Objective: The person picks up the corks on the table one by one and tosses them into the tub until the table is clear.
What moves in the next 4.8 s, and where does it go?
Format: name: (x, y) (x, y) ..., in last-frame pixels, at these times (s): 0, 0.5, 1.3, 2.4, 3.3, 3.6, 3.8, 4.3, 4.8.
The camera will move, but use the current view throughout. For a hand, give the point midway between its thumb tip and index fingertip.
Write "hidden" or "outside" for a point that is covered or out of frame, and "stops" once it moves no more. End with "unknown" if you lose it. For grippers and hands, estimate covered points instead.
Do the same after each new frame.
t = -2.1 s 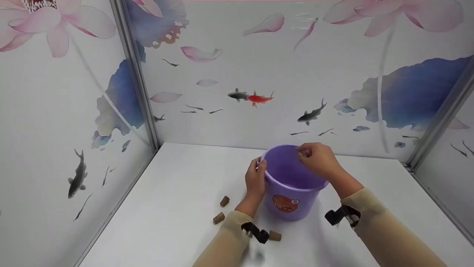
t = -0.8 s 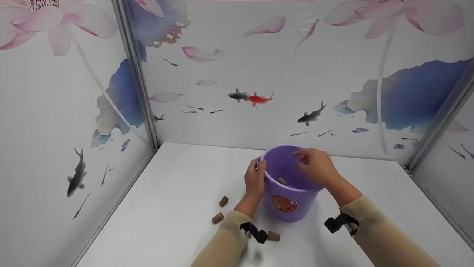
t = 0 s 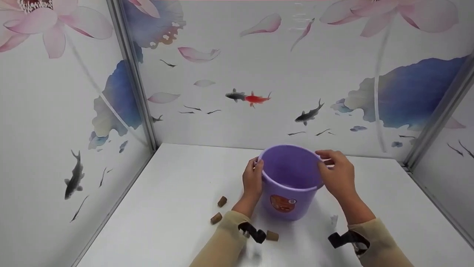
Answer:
left hand: (264, 160) (265, 160) (264, 160) (264, 160) (262, 159) (254, 156) (246, 156) (246, 168) (264, 191)
right hand: (320, 157) (338, 160) (337, 162) (323, 161) stops

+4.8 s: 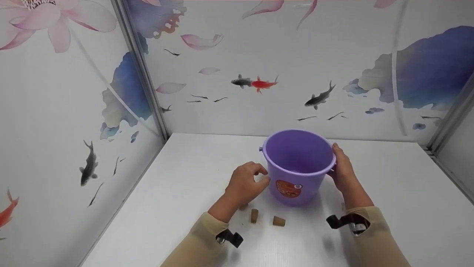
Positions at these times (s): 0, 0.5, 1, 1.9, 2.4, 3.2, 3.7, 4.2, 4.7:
left hand: (269, 177) (278, 204) (288, 218) (286, 227) (287, 226) (287, 224) (287, 223) (287, 223) (283, 218)

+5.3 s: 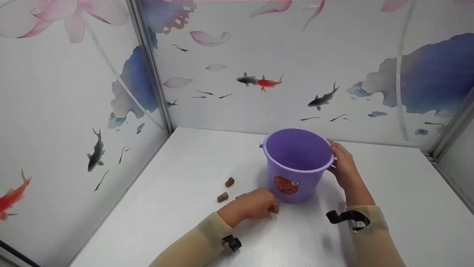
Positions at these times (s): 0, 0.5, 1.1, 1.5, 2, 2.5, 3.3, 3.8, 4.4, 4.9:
brown cork: (273, 209) (262, 203) (250, 183) (247, 169) (247, 152) (251, 137) (278, 127) (291, 133) (298, 135) (304, 137)
left hand: (275, 213) (263, 206) (253, 186) (251, 172) (249, 154) (254, 140) (282, 132) (294, 138) (304, 140) (310, 141)

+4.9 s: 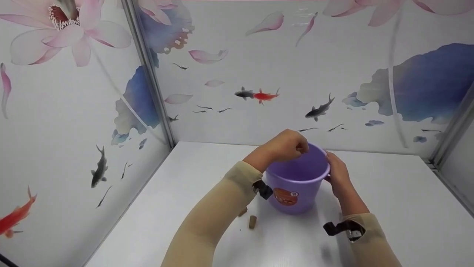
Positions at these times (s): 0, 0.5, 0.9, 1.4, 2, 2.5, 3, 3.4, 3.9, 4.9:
left hand: (306, 152) (307, 153) (306, 156) (298, 156) (284, 163) (270, 172) (253, 185) (243, 195) (240, 201) (235, 209)

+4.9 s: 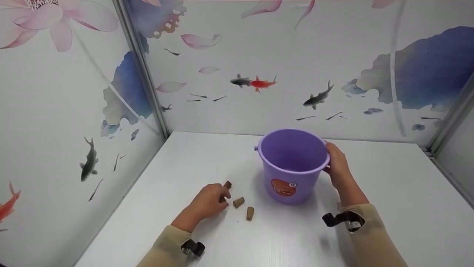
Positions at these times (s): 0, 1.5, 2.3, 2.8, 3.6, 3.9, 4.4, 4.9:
brown cork: (221, 199) (219, 199) (220, 198) (221, 198) (226, 189) (230, 185) (236, 176) (242, 163)
left hand: (232, 201) (227, 201) (227, 201) (228, 202) (234, 193) (238, 190) (243, 179) (249, 166)

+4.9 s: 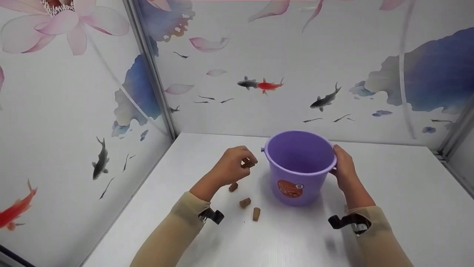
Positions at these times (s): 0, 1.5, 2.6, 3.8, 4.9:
brown cork: (248, 164) (258, 148) (278, 139) (299, 127) (303, 128)
left hand: (255, 167) (266, 149) (285, 143) (306, 129) (309, 131)

